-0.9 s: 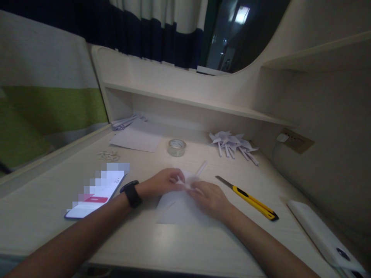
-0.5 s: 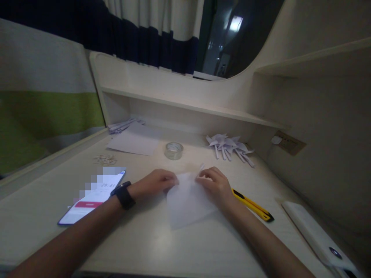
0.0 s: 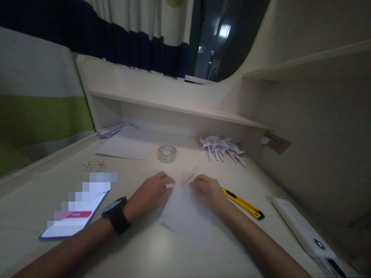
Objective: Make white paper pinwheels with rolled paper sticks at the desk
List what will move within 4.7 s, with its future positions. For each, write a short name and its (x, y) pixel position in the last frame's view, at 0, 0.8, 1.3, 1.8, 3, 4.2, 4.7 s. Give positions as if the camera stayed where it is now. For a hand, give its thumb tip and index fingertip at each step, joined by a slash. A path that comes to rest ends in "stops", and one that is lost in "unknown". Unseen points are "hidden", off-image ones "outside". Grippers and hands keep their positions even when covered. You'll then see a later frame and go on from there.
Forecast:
square white paper sheet with diagonal slits: (187, 212) (183, 210) (188, 209) (187, 211) (201, 230) (198, 220) (203, 221)
left hand: (171, 187)/(175, 185) (173, 185)/(177, 182) (170, 187)/(177, 187) (175, 194)/(178, 187) (178, 201)/(179, 205) (184, 222)/(197, 216) (187, 225)/(201, 214)
right hand: (196, 189)/(189, 189) (197, 198)/(190, 195) (195, 195)/(189, 194) (200, 202)/(189, 198) (199, 201)/(190, 202) (215, 199)/(207, 190) (220, 201)/(217, 188)

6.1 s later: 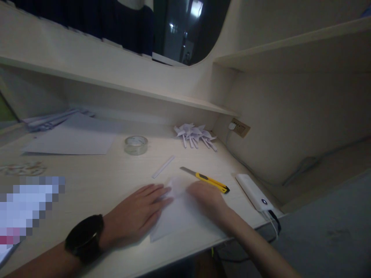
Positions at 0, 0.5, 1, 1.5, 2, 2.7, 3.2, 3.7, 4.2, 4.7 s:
square white paper sheet with diagonal slits: (179, 208) (178, 209) (177, 208) (177, 208) (175, 203) (173, 205) (177, 203) (152, 195) (144, 193) (145, 193)
yellow utility knife: (207, 180) (207, 180) (207, 180) (207, 180) (207, 180) (207, 180) (207, 180) (205, 177) (206, 185) (216, 194)
left hand: (161, 212)/(175, 201) (160, 212)/(175, 202) (163, 219)/(174, 202) (162, 222)/(173, 203) (162, 223)/(173, 203) (161, 222)/(173, 203) (167, 219)/(177, 212) (168, 234)/(181, 218) (161, 228)/(175, 214) (162, 229)/(174, 214)
right hand: (194, 195)/(186, 194) (206, 227)/(200, 223) (205, 226)/(198, 219) (203, 220)/(199, 217) (191, 203)/(191, 205) (185, 199)/(178, 205) (200, 214)/(195, 221) (200, 178)/(198, 171) (200, 187)/(194, 182) (209, 200)/(192, 199)

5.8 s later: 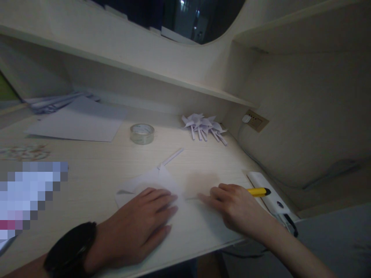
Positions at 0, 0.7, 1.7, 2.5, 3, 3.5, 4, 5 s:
square white paper sheet with diagonal slits: (150, 190) (147, 194) (145, 194) (146, 195) (151, 211) (147, 209) (153, 206) (153, 190)
yellow utility knife: (231, 195) (231, 196) (231, 196) (231, 197) (235, 193) (234, 194) (218, 184) (223, 192)
left hand: (168, 228)/(180, 213) (171, 229)/(186, 210) (174, 224)/(188, 210) (172, 222)/(188, 207) (133, 186)/(149, 190) (86, 196)/(108, 187) (121, 195)/(126, 185) (140, 162)/(141, 157)
right hand: (219, 203)/(201, 198) (219, 203)/(200, 197) (219, 203)/(201, 198) (219, 203)/(200, 198) (223, 194)/(206, 184) (222, 195)/(207, 186) (212, 185)/(204, 174) (207, 189)/(199, 182)

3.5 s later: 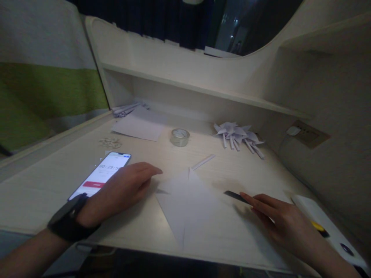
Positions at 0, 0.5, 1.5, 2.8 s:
square white paper sheet with diagonal slits: (186, 202) (188, 202) (190, 187) (183, 182)
yellow utility knife: (275, 213) (254, 199) (261, 208) (268, 210)
left hand: (147, 180)/(159, 177) (166, 185)/(168, 178) (182, 161)/(183, 157) (180, 156)/(180, 155)
right hand: (259, 211)/(241, 196) (246, 198)/(237, 184) (241, 200)/(232, 191) (209, 180)/(206, 178)

